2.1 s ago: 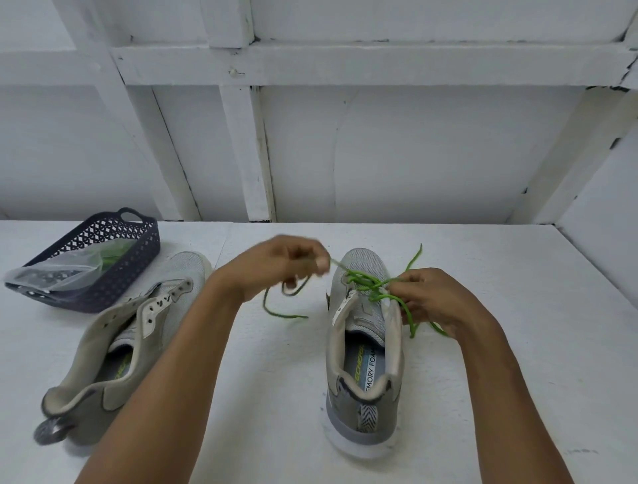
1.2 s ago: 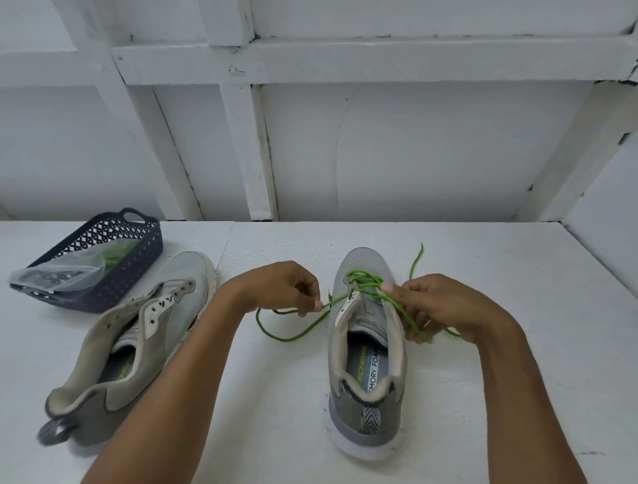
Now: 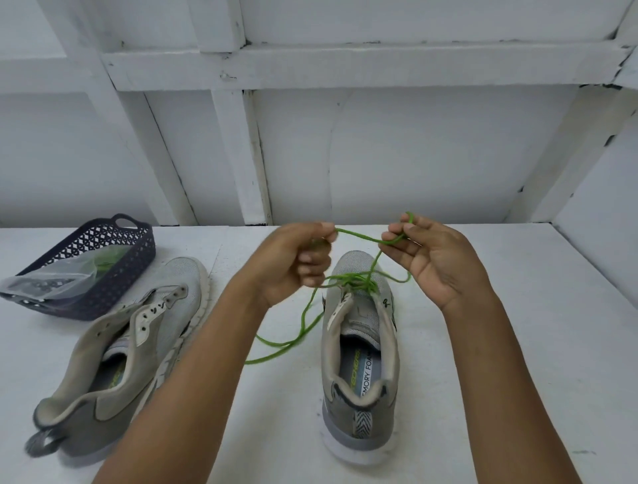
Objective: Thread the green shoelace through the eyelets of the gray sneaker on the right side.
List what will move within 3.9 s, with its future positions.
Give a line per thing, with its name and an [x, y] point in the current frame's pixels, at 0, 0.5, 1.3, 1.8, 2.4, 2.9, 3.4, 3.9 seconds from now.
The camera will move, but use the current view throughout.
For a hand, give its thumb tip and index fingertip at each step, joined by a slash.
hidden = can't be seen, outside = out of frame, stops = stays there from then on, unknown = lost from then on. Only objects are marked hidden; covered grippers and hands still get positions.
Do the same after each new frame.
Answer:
green shoelace: [359, 281] [352, 283] [347, 281] [346, 275] stops
left hand: [332, 231]/[331, 242] [328, 244]/[330, 258] [298, 205]/[315, 241] [288, 210]/[283, 220] [287, 303]/[305, 304] [311, 281]/[316, 285] [330, 277]/[335, 281] [328, 277]/[332, 280]
right hand: [402, 227]/[401, 217] [352, 254]/[350, 234] [346, 263]/[350, 268] [350, 261]/[343, 270] [366, 279]/[359, 286] [360, 292]/[351, 295] [351, 298]/[343, 292] [347, 297]/[343, 292]

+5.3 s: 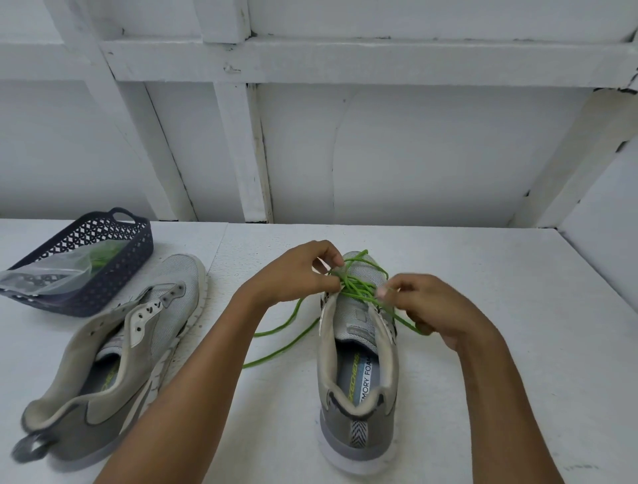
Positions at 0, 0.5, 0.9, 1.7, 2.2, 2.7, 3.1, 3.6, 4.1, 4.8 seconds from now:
left hand: [337, 285]/[343, 266] [337, 284]/[341, 253] [340, 284]/[332, 230] [344, 287]/[345, 250] [334, 271]/[331, 279] [336, 260]/[327, 271] [326, 258]/[311, 270] [281, 224]/[272, 198] [352, 267]/[352, 274] [339, 269]/[335, 279]
right hand: [380, 292]/[384, 303] [384, 277]/[398, 294] [415, 249]/[426, 264] [394, 260]/[404, 281] [382, 297]/[386, 304] [389, 293]/[396, 311] [399, 308]/[396, 316] [434, 330]/[419, 328] [414, 271]/[413, 270] [394, 331]/[436, 339]

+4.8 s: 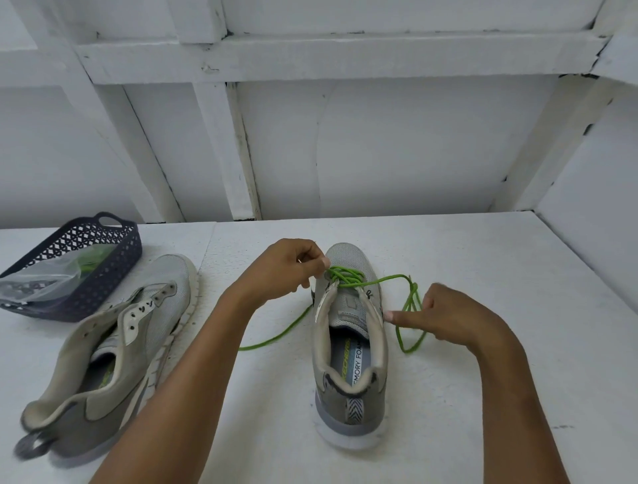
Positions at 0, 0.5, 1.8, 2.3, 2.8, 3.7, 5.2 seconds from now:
green shoelace: [347, 276] [352, 279] [359, 279] [354, 279] [361, 277] stops
left hand: [325, 259]/[323, 269] [335, 269]/[333, 277] [358, 292]/[351, 301] [351, 286]/[341, 297] [346, 291]/[357, 291] [355, 293]/[360, 292] [356, 295]/[359, 293]
right hand: [381, 315]/[421, 320] [423, 319]/[419, 316] [384, 280]/[381, 290] [382, 288]/[374, 286] [382, 288]/[374, 286] stops

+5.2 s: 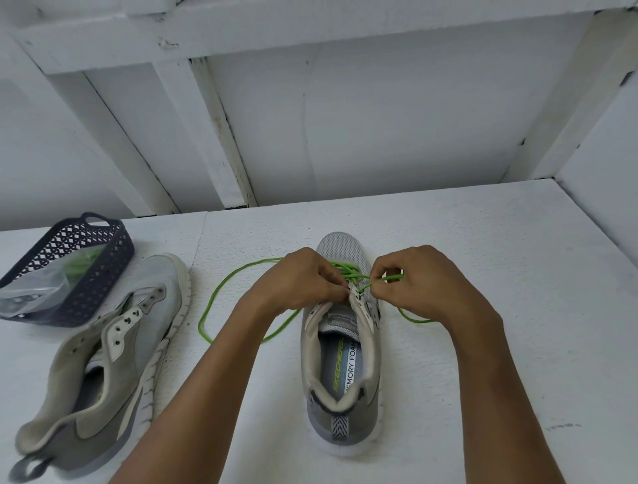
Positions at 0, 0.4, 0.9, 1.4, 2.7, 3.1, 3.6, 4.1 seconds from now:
green shoelace: [350, 271] [349, 271] [347, 273] [351, 272] [318, 276] [326, 269] [301, 278] [324, 275]
gray sneaker with green lace: [341, 342] [341, 342] [340, 344] [338, 350] [334, 340] [349, 335] [325, 343] [331, 341]
left hand: [348, 292]/[351, 291] [350, 291]/[351, 291] [348, 296]/[352, 293] [345, 290]/[351, 294] [277, 213]/[277, 231] [263, 244]/[254, 254] [246, 218]/[241, 237] [273, 336]/[276, 350]
right hand: [372, 283]/[370, 288] [363, 279]/[365, 285] [358, 285]/[356, 293] [348, 279]/[364, 284] [360, 283]/[378, 294] [381, 281]/[399, 294] [345, 278]/[364, 298] [359, 282]/[374, 295]

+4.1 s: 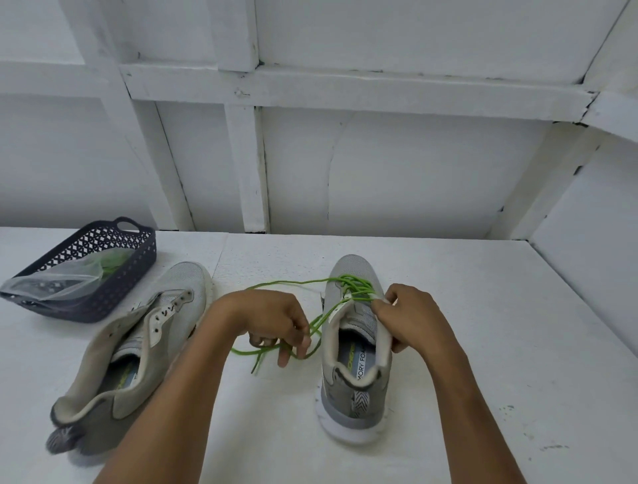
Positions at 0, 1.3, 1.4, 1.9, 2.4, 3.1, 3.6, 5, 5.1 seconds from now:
left hand: [297, 343]/[300, 356] [327, 257]/[322, 268] [332, 250]/[327, 263] [269, 197]/[272, 217] [316, 240]/[314, 252] [321, 258]/[322, 268] [325, 263]/[324, 267] [338, 288]/[337, 286] [339, 288]/[337, 288]
right hand: [377, 300]/[390, 313] [363, 262]/[358, 257] [343, 266]/[339, 255] [386, 262]/[380, 266] [371, 244]/[367, 258] [378, 244]/[370, 252] [344, 287]/[347, 295] [355, 290]/[346, 299] [361, 286]/[356, 308]

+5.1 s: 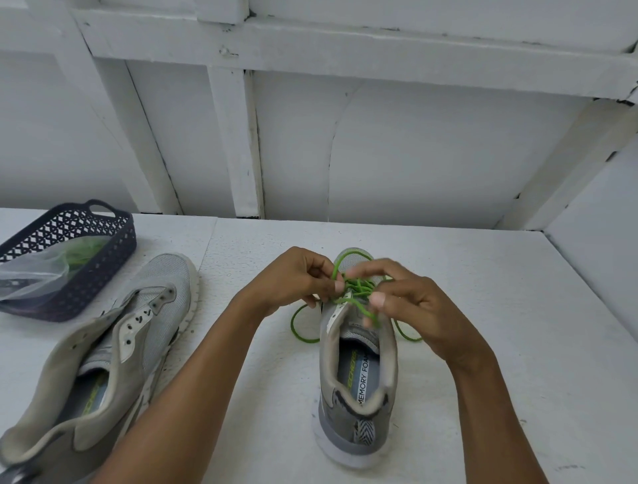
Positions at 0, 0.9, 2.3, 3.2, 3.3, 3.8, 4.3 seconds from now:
green shoelace: [356, 287] [353, 283] [348, 285] [347, 278] [349, 281] [354, 287] [349, 285]
gray sneaker with green lace: [357, 357] [357, 357] [355, 360] [354, 352] [353, 352] [349, 351] [344, 349]
left hand: [340, 289]/[337, 288] [338, 285]/[342, 284] [336, 289]/[336, 286] [352, 302]/[345, 262] [338, 295]/[338, 264] [333, 294]/[340, 269] [321, 294]/[328, 267]
right hand: [368, 295]/[361, 321] [353, 308]/[349, 304] [348, 305]/[339, 302] [356, 291]/[349, 295] [372, 281]/[364, 287] [379, 316]/[390, 334] [388, 307]/[396, 321]

